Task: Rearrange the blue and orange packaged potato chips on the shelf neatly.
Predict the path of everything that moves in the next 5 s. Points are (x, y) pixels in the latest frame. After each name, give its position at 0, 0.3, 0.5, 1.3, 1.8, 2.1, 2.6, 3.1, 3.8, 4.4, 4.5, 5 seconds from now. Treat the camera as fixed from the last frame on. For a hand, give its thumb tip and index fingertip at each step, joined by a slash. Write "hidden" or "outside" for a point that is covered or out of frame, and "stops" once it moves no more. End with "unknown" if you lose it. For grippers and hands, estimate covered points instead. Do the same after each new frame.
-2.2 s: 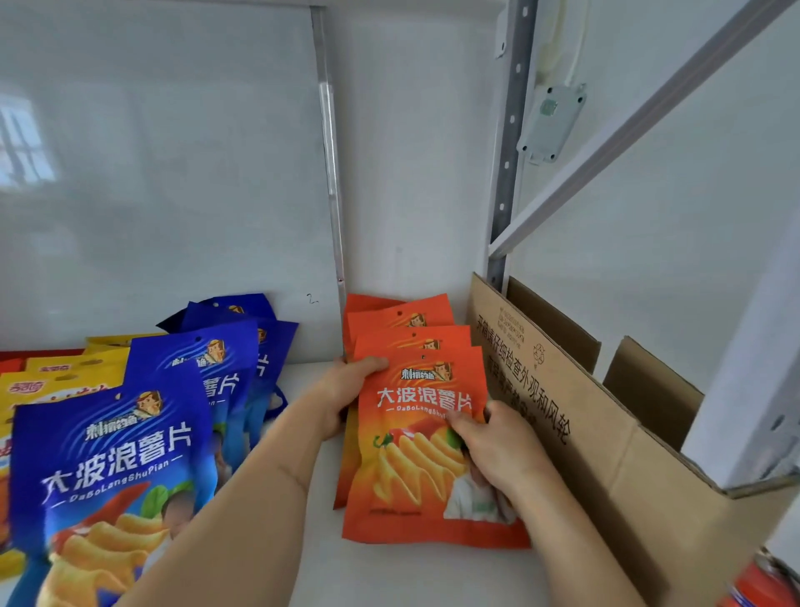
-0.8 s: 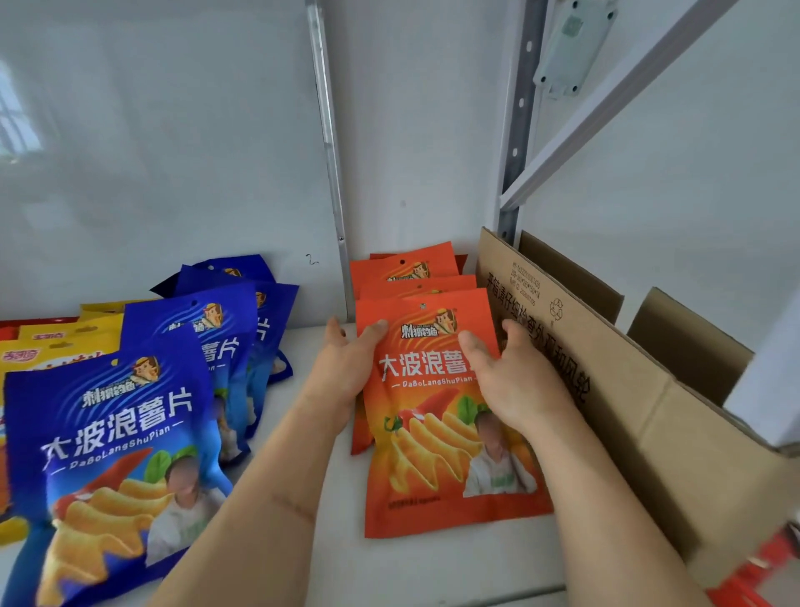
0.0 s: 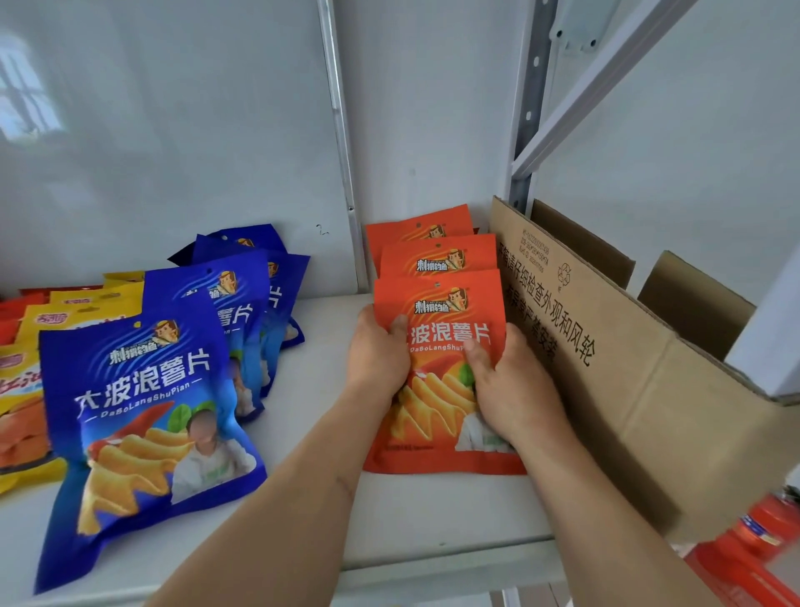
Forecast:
stack of blue potato chip bags: (162, 394) (162, 394) (162, 394) (176, 379) (205, 363) (245, 351) (239, 352) (224, 351) (235, 353) (205, 358) (190, 362) (238, 357)
left hand: (400, 306)/(388, 305) (388, 301)/(362, 297) (307, 288)/(274, 257) (170, 333)/(126, 300) (208, 312)/(200, 325) (240, 313)/(236, 323) (213, 255)/(251, 290) (158, 253)/(215, 279) (220, 267)/(244, 292) (238, 334)/(225, 329) (237, 336)/(209, 320) (273, 380)/(245, 341)
right hand: (471, 335)/(496, 321) (471, 328)/(511, 310) (400, 307)/(434, 278) (171, 388)/(243, 373) (212, 364)/(281, 347) (265, 348)/(312, 340) (276, 347)/(325, 328) (283, 270)/(327, 283) (294, 234)/(355, 249) (267, 353)/(331, 330) (272, 317)/(327, 296) (266, 275)/(298, 253)

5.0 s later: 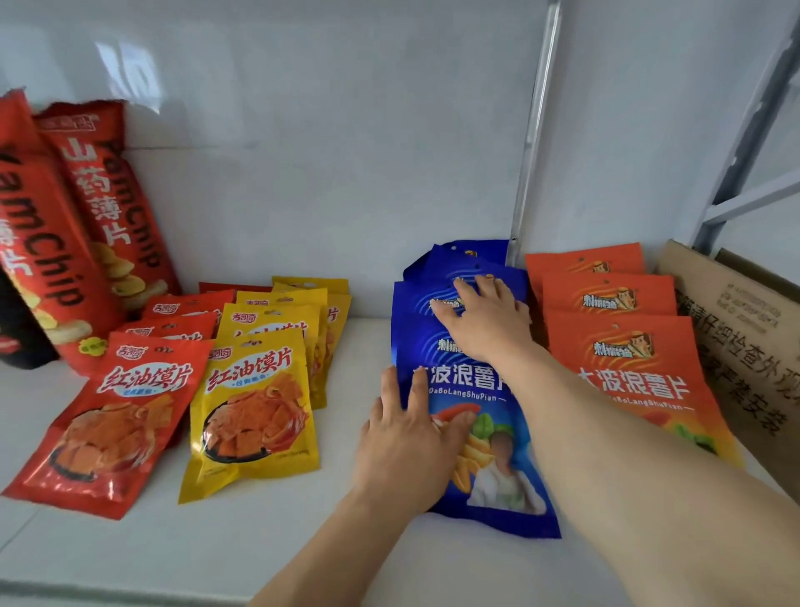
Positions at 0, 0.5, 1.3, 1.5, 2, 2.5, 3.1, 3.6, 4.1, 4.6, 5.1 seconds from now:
stack of blue potato chip bags: (465, 388) (466, 388) (412, 354) stops
stack of yellow snack packets: (262, 388) (262, 388) (267, 375) (275, 377) (285, 382) (296, 381) (301, 380) (307, 384) (315, 380) stops
stack of red snack packets: (131, 400) (131, 400) (131, 400) (131, 400) (131, 400) (131, 400) (131, 400) (131, 400) (131, 400) (131, 400) (148, 400)
left hand: (464, 408)/(423, 363) (470, 403)/(414, 361) (249, 391)/(231, 347) (268, 378)/(237, 349) (286, 331)/(258, 326) (302, 324)/(305, 325) (288, 320)/(277, 315) (291, 368)/(262, 345) (294, 370)/(268, 348) (266, 346)/(241, 319) (112, 361)/(105, 347)
right hand: (438, 299)/(458, 278) (438, 297)/(456, 289) (277, 367)/(309, 362) (287, 368)/(312, 364) (295, 360)/(332, 353) (309, 349)/(339, 349) (336, 297)/(387, 311) (300, 298)/(341, 279) (307, 310)/(342, 301) (300, 275)/(330, 260) (151, 346)/(206, 335)

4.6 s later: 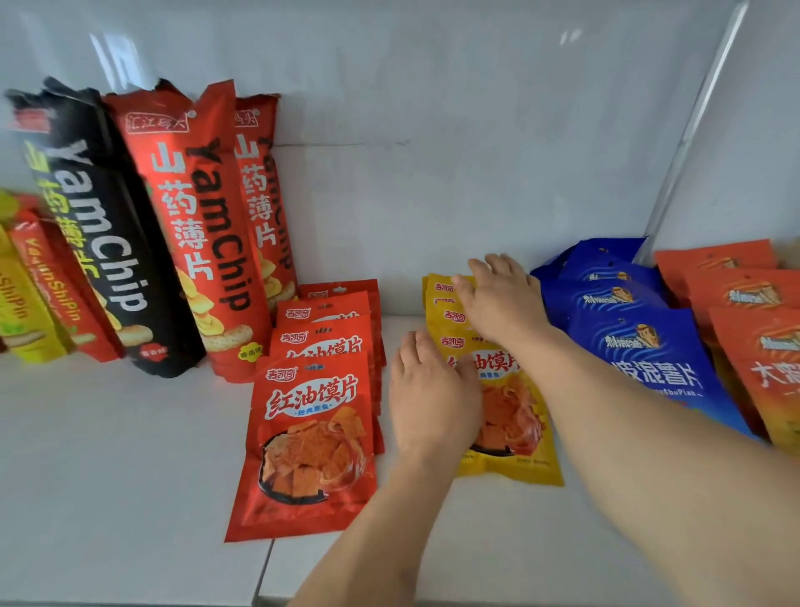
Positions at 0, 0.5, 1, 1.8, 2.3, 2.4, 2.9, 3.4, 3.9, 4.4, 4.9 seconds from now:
stack of red snack packets: (312, 407) (320, 406) (332, 404) (334, 399) (339, 399) (335, 396) (353, 385) (358, 377) (363, 374) (351, 376) (348, 374)
left hand: (462, 347)/(415, 319) (307, 366)/(280, 352) (316, 369)/(304, 351) (333, 309)/(321, 312) (324, 328)/(297, 321) (332, 370)/(293, 342) (358, 414)/(316, 355) (357, 399)/(329, 354) (365, 394)/(336, 354) (359, 384)/(323, 348) (226, 359)/(200, 334)
right hand: (459, 274)/(473, 258) (336, 349)/(366, 337) (353, 344)/(370, 339) (358, 336)/(371, 330) (371, 325)/(395, 304) (366, 306)/(394, 285) (326, 285)/(366, 286) (326, 304)/(362, 293) (333, 308)/(370, 291) (319, 296)/(344, 282) (234, 284)/(282, 268)

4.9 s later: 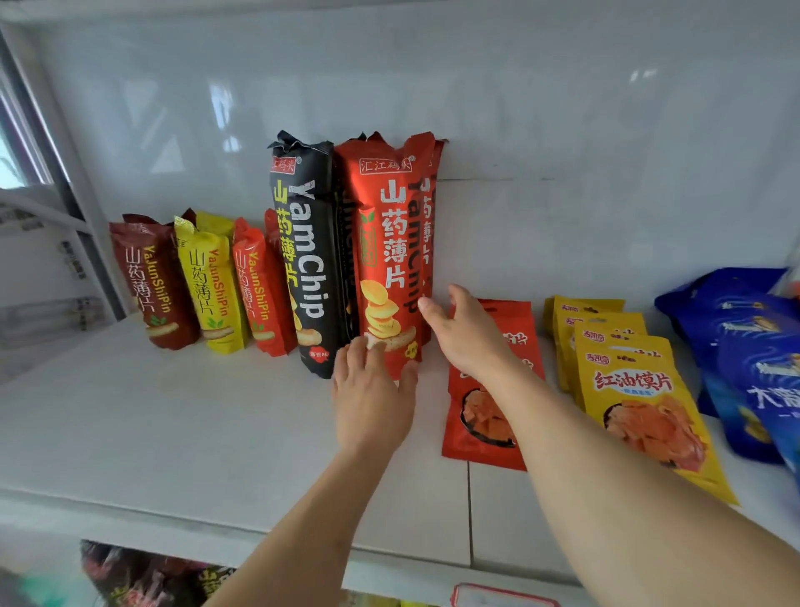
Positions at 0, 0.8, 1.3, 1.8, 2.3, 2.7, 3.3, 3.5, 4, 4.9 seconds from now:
tall red YamChip bag: (390, 253) (389, 253) (403, 259) (402, 260) (406, 257) (409, 260) (393, 234) stops
tall black YamChip bag: (310, 257) (316, 255) (317, 255) (307, 257) (303, 253) (303, 254) (303, 241) stops
small red yam chip bag: (262, 290) (262, 290) (262, 290) (262, 290) (262, 290) (262, 290) (262, 290) (262, 290) (245, 284) (229, 284)
left hand: (408, 357)/(377, 336) (332, 352)/(308, 311) (341, 351)/(305, 313) (339, 347)/(290, 310) (335, 341)/(290, 312) (336, 344)/(294, 315) (279, 347)/(250, 322) (239, 334)/(214, 313) (202, 250)/(191, 205) (207, 272)/(205, 225)
right hand: (422, 294)/(445, 284) (355, 335)/(396, 292) (356, 346)/(419, 307) (358, 348)/(407, 312) (370, 349)/(407, 318) (371, 351)/(413, 318) (290, 313)/(316, 286) (212, 295)/(233, 256) (212, 253)/(233, 223) (243, 263)/(247, 233)

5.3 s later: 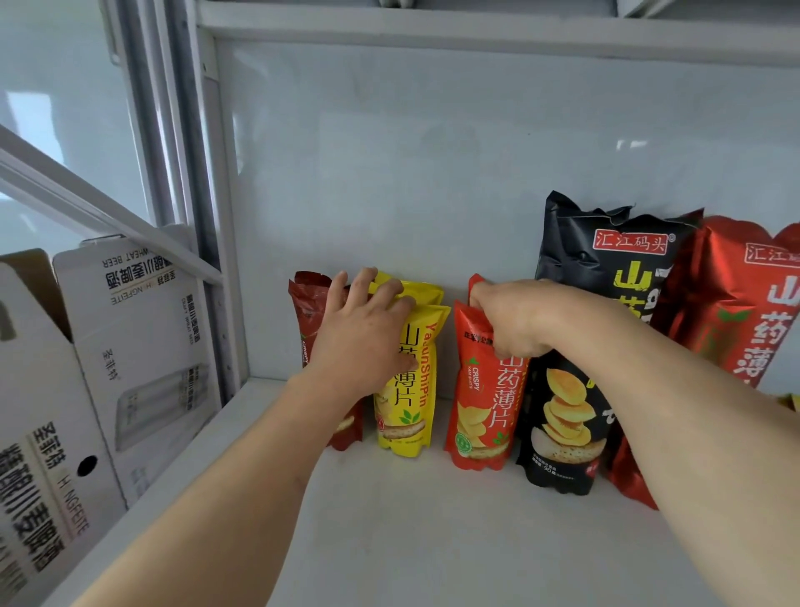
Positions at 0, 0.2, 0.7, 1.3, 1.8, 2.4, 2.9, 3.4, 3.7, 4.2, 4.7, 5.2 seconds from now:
small red yam chip bag: (488, 386) (487, 386) (449, 402) (449, 402) (449, 402) (449, 402) (449, 402) (449, 402) (449, 402) (449, 402) (449, 402) (484, 389)
small yellow yam chip bag: (408, 378) (408, 379) (410, 372) (404, 370) (408, 371) (408, 371) (408, 371) (409, 365) (415, 359) (414, 366) (407, 363) (403, 359)
left hand: (423, 356)/(414, 291) (434, 357)/(423, 273) (345, 328)/(273, 289) (360, 381)/(295, 324) (348, 413)/(307, 359) (339, 411)/(297, 362) (337, 414)/(295, 363) (337, 425)/(300, 374) (337, 426)/(299, 375) (335, 426)/(300, 382) (330, 417)/(256, 362) (417, 431)/(348, 376)
right hand: (495, 356)/(479, 309) (470, 367)/(472, 301) (395, 349)/(418, 304) (400, 348)/(406, 311) (317, 270)/(330, 268) (309, 276)/(319, 277) (299, 251)/(314, 252) (377, 383)/(433, 345) (366, 389)/(451, 366) (376, 398)/(407, 386) (382, 395)/(430, 372) (454, 400)/(537, 384)

